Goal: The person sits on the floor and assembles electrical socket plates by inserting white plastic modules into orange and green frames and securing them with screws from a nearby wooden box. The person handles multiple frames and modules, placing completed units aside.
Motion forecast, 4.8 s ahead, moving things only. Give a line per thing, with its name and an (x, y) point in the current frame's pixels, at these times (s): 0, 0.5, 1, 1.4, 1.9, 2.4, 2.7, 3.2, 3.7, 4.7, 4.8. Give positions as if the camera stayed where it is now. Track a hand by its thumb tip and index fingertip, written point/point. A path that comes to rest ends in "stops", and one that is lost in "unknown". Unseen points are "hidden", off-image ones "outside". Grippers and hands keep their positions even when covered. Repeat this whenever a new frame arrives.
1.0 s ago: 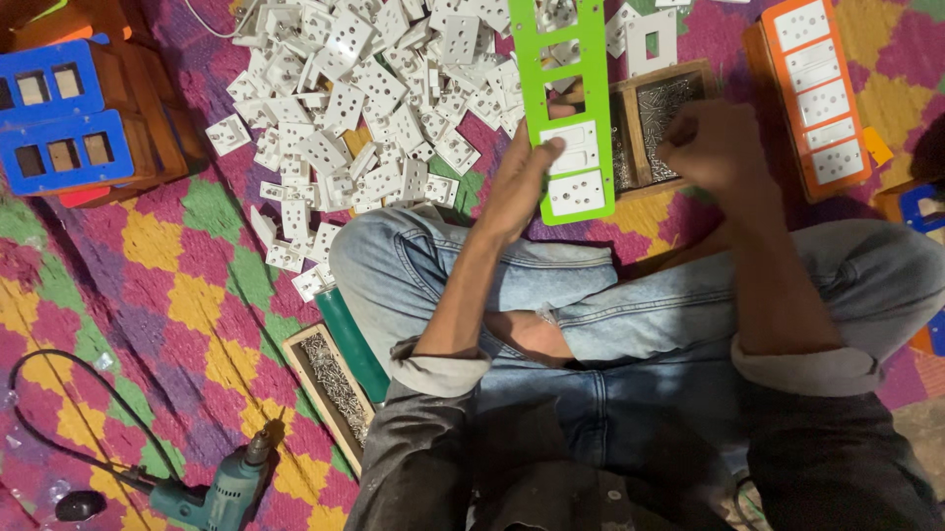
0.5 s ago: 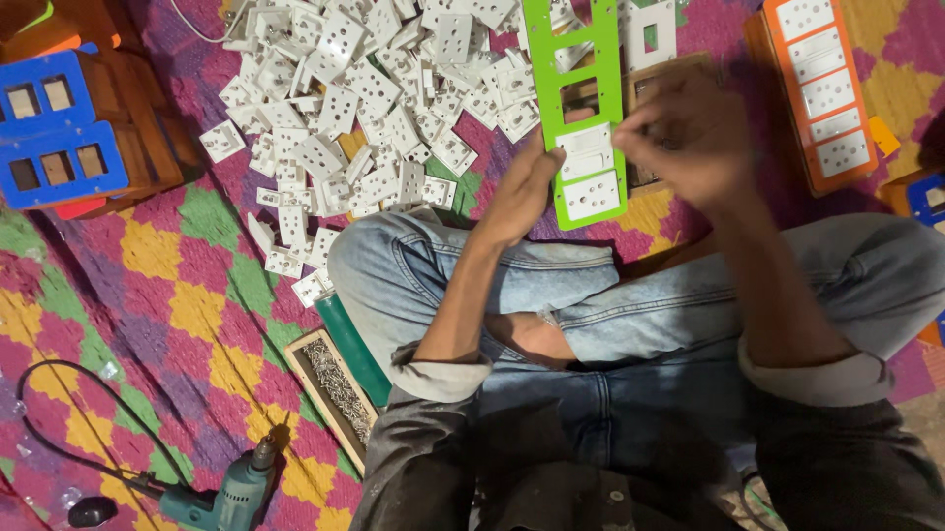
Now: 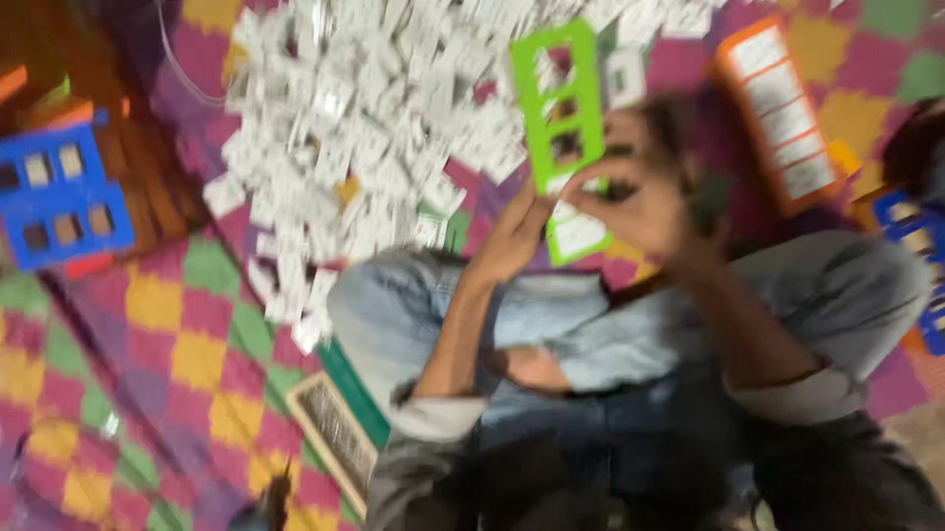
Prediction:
green socket plate frame: (564, 140) (580, 139) (509, 116) (517, 119) (513, 136) (544, 169) (518, 171) (516, 173) (518, 172) (503, 176) (500, 179)
left hand: (548, 201)/(557, 163) (558, 187)/(571, 151) (499, 151)/(504, 118) (501, 156)/(501, 124) (495, 165)/(496, 142) (505, 206)/(517, 175) (510, 204)/(543, 173) (511, 206)/(546, 177) (512, 207)/(549, 177) (506, 208)/(541, 176) (506, 209)/(540, 177)
right hand: (564, 201)/(572, 180) (577, 183)/(592, 150) (595, 162)/(581, 146) (578, 167)/(577, 170) (570, 194)/(571, 192) (560, 212)/(569, 203) (552, 206)/(562, 193) (550, 210)/(555, 199) (546, 212)/(546, 201) (521, 238)/(530, 216) (522, 239)/(531, 215)

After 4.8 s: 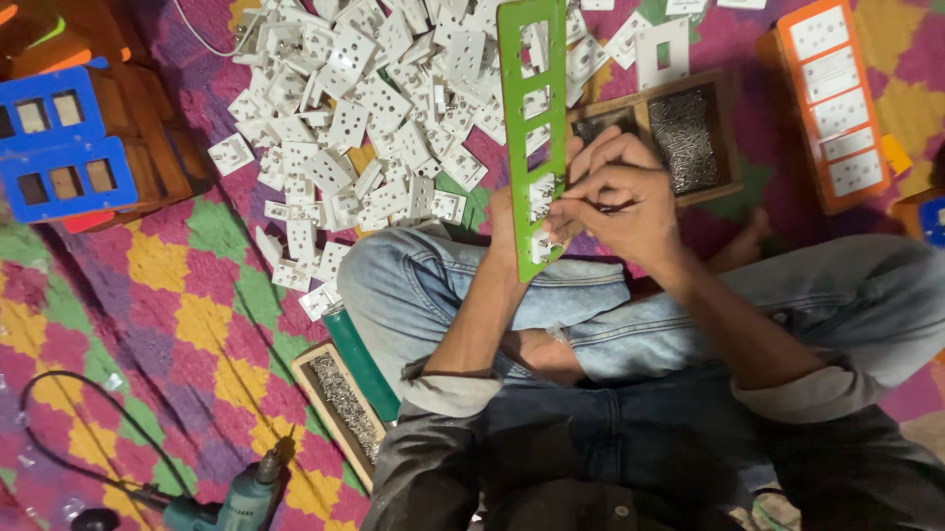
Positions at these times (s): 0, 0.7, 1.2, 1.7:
green socket plate frame: (534, 139) (532, 133) (481, 80) (560, 82)
left hand: (538, 172)/(578, 140) (531, 164)/(576, 128) (490, 105)/(493, 91) (574, 134)/(546, 74)
right hand: (556, 204)/(569, 179) (559, 193)/(569, 178) (560, 80)/(560, 52) (573, 102)/(586, 83)

